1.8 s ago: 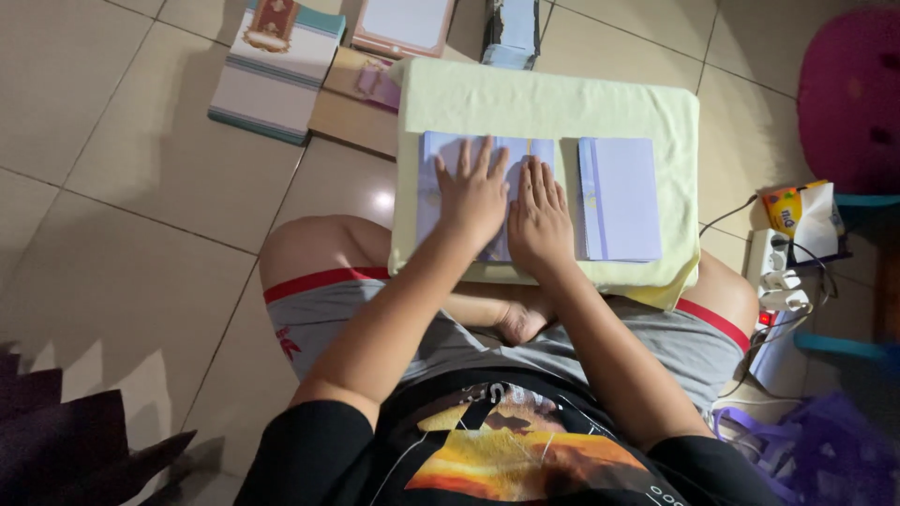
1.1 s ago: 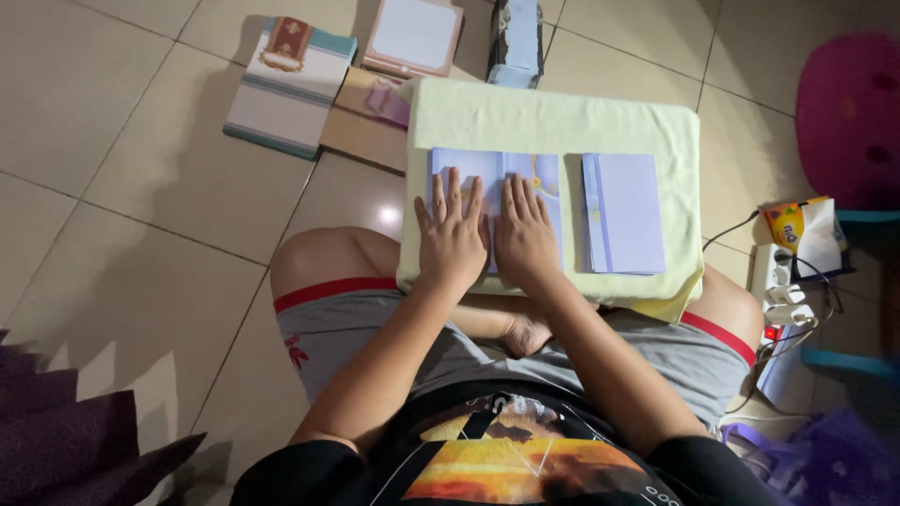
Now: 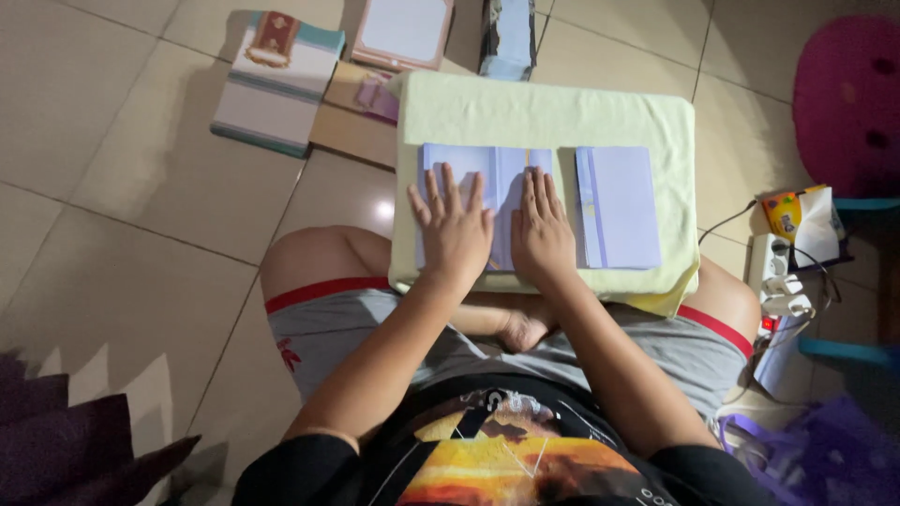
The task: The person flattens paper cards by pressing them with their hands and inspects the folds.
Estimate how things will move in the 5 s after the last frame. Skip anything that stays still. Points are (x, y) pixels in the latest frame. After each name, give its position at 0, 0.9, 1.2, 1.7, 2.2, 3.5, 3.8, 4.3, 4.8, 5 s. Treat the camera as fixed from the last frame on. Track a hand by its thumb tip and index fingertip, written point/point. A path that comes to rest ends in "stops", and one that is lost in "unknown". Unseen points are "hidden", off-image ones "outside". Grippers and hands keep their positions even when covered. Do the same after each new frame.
lavender folded card with gold ornament: (617, 207) (617, 207) (617, 207) (617, 207) (615, 208) (499, 207) stops
left hand: (490, 212)/(479, 175) (470, 215)/(474, 170) (472, 205)/(471, 168) (474, 204)/(468, 168) (471, 210)/(466, 169) (456, 207)/(435, 166) (456, 208)/(435, 166) (459, 210)/(435, 167) (475, 214)/(433, 169) (472, 210)/(432, 168)
right hand: (514, 214)/(525, 176) (485, 194)/(481, 153) (488, 244)/(486, 201) (491, 256)/(481, 218) (599, 241)/(641, 215) (551, 238)/(575, 198) (551, 242)/(575, 202) (548, 241)/(571, 203) (498, 240)/(487, 208) (501, 244)/(488, 203)

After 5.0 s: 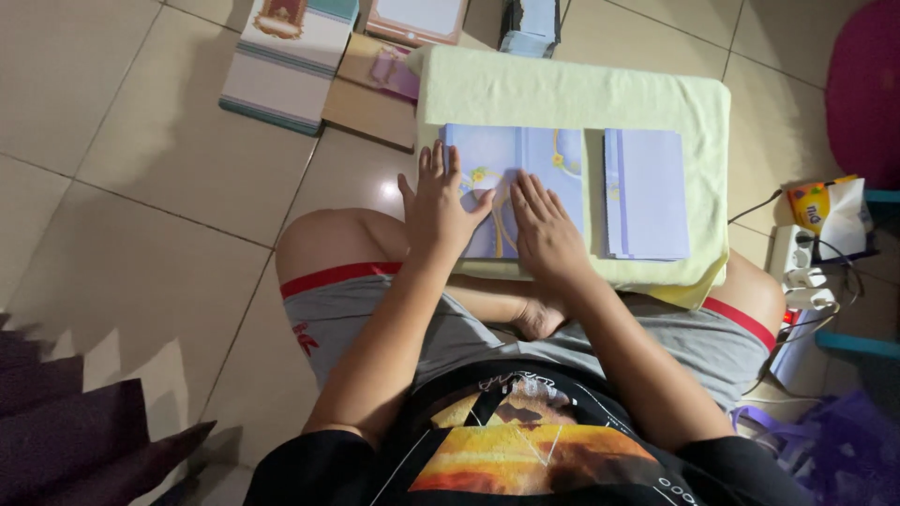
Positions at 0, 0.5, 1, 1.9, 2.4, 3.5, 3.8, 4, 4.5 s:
lavender folded card with gold ornament: (645, 194) (645, 194) (645, 194) (645, 194) (645, 194) (564, 176) (524, 194) stops
left hand: (494, 194)/(454, 149) (472, 185)/(454, 151) (465, 187)/(456, 150) (524, 175)/(519, 132) (515, 224)/(519, 181) (445, 179)/(453, 151) (460, 179)/(451, 149) (484, 194)/(465, 156) (486, 200)/(467, 162)
right hand: (523, 231)/(511, 187) (524, 191)/(511, 144) (544, 192)/(555, 151) (541, 193)/(556, 153) (599, 203)/(617, 165) (626, 205)/(648, 176) (578, 215)/(603, 171) stops

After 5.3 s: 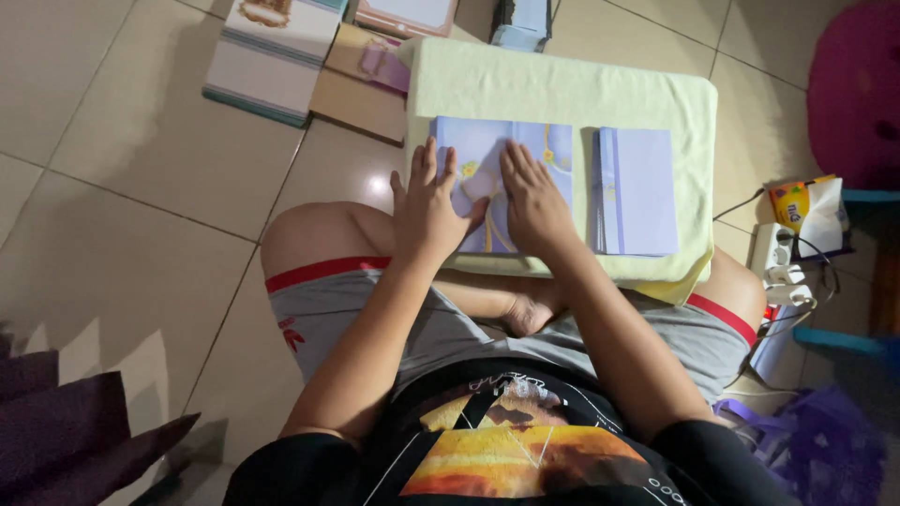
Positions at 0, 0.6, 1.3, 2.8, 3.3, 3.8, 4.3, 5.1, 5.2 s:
left hand: (487, 202)/(452, 152) (456, 191)/(452, 152) (522, 168)/(519, 123) (479, 192)/(473, 150) (509, 176)/(506, 136) (481, 210)/(477, 167) (479, 213)/(474, 165) (493, 200)/(490, 165) (490, 199)/(490, 163)
right hand: (512, 197)/(500, 152) (517, 179)/(508, 136) (535, 191)/(546, 152) (517, 190)/(539, 147) (522, 216)/(540, 171) (521, 219)/(539, 173) (497, 174)/(511, 130) (507, 224)/(521, 179) (539, 221)/(551, 178)

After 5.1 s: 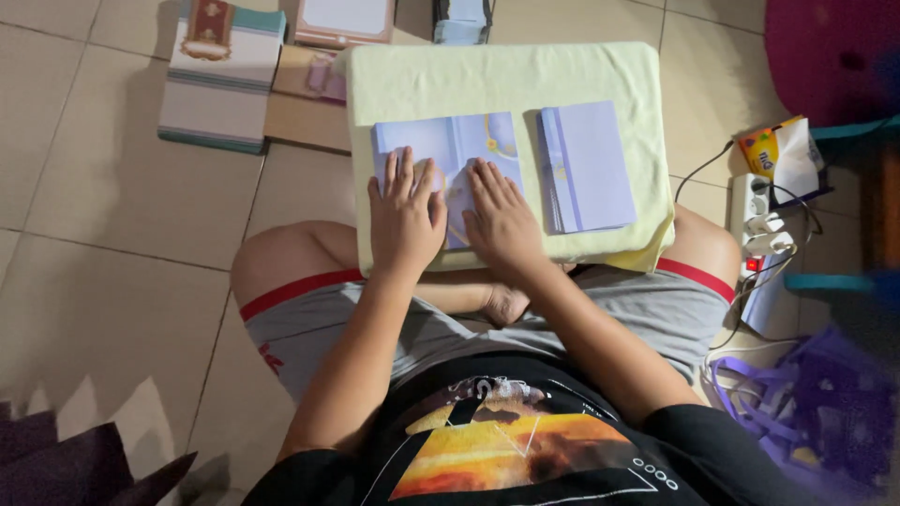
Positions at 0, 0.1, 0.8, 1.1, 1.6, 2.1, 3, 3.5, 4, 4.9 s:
lavender folded card with gold ornament: (586, 167) (586, 167) (597, 166) (620, 101) (461, 180) (458, 182) (447, 186) stops
left hand: (442, 196)/(433, 162) (439, 196)/(432, 160) (432, 199)/(424, 168) (418, 188)/(406, 155) (390, 182)/(387, 145) (426, 195)/(403, 157) (441, 196)/(398, 155) (438, 190)/(403, 152) (433, 188)/(402, 152) (426, 192)/(398, 154)
right hand: (464, 217)/(469, 171) (496, 208)/(500, 165) (611, 180)/(618, 181) (658, 152)/(685, 126) (514, 199)/(536, 156) (512, 199)/(534, 156) (468, 214)/(456, 181) (469, 213)/(453, 173) (470, 222)/(453, 178) (465, 173)/(466, 129)

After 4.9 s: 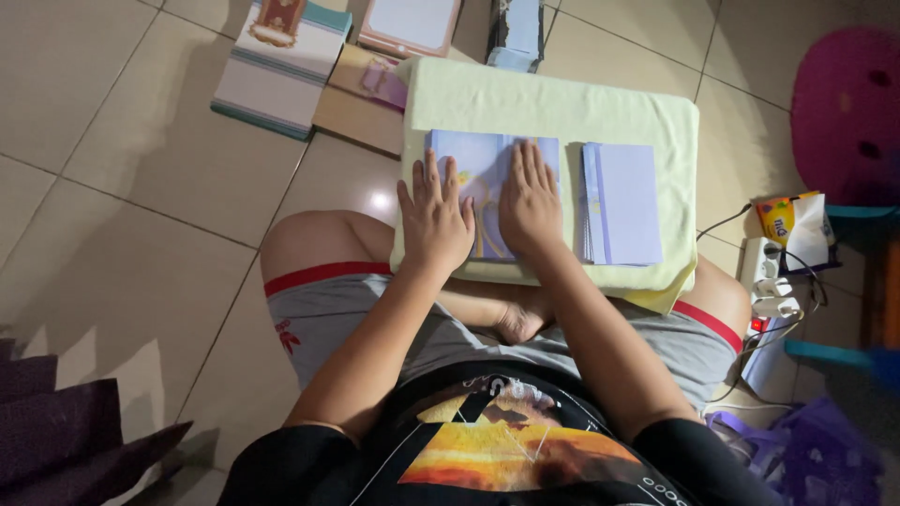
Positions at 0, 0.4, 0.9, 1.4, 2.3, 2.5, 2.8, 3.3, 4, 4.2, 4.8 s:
lavender folded card with gold ornament: (622, 204) (622, 204) (622, 204) (622, 204) (622, 204) (622, 204) (622, 204) (622, 204) (619, 201) (654, 203) (503, 195)
left hand: (470, 200)/(451, 160) (513, 186)/(515, 150) (473, 195)/(460, 157) (467, 204)/(467, 158) (470, 203)/(464, 162) (468, 202)/(461, 161) (504, 213)/(505, 175) (501, 215)/(501, 175) (489, 222)/(486, 185) (477, 208)/(477, 190) (431, 179)/(429, 151)
right hand: (507, 189)/(515, 148) (521, 210)/(533, 169) (505, 224)/(522, 182) (486, 192)/(495, 151) (489, 185)/(495, 142) (490, 178)/(501, 136) (515, 216)/(532, 173) (516, 216)/(533, 174) (630, 211)/(632, 208) (727, 228)/(725, 242) (552, 215)/(576, 189)

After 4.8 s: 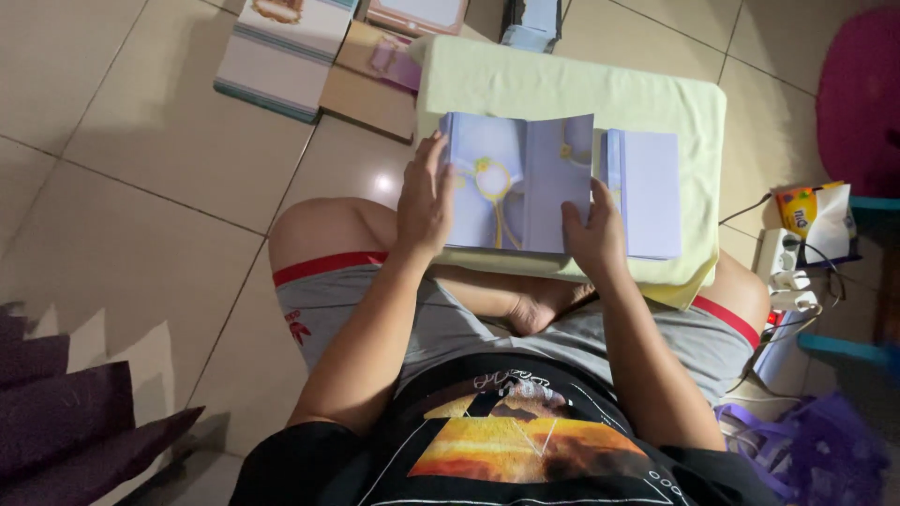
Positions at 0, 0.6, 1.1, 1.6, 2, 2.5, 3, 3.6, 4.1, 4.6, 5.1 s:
lavender folded card with gold ornament: (643, 194) (643, 194) (643, 194) (643, 194) (643, 194) (643, 194) (643, 194) (643, 194) (643, 194) (663, 190) (541, 175)
left hand: (448, 165)/(444, 135) (481, 188)/(457, 143) (499, 197)/(453, 142) (494, 195)/(453, 143) (490, 186)/(472, 150) (525, 195)/(522, 153) (527, 182)/(522, 138) (537, 160)/(527, 115) (523, 197)/(518, 160) (461, 180)/(483, 167) (429, 162)/(438, 133)
right hand: (570, 204)/(595, 176) (561, 206)/(584, 175) (518, 186)/(515, 146) (517, 167)/(508, 118) (542, 207)/(546, 168) (534, 209)/(541, 168) (536, 209)/(543, 169) (536, 213)/(544, 171) (606, 221)/(664, 184) (690, 215)/(703, 169) (590, 208)/(623, 166)

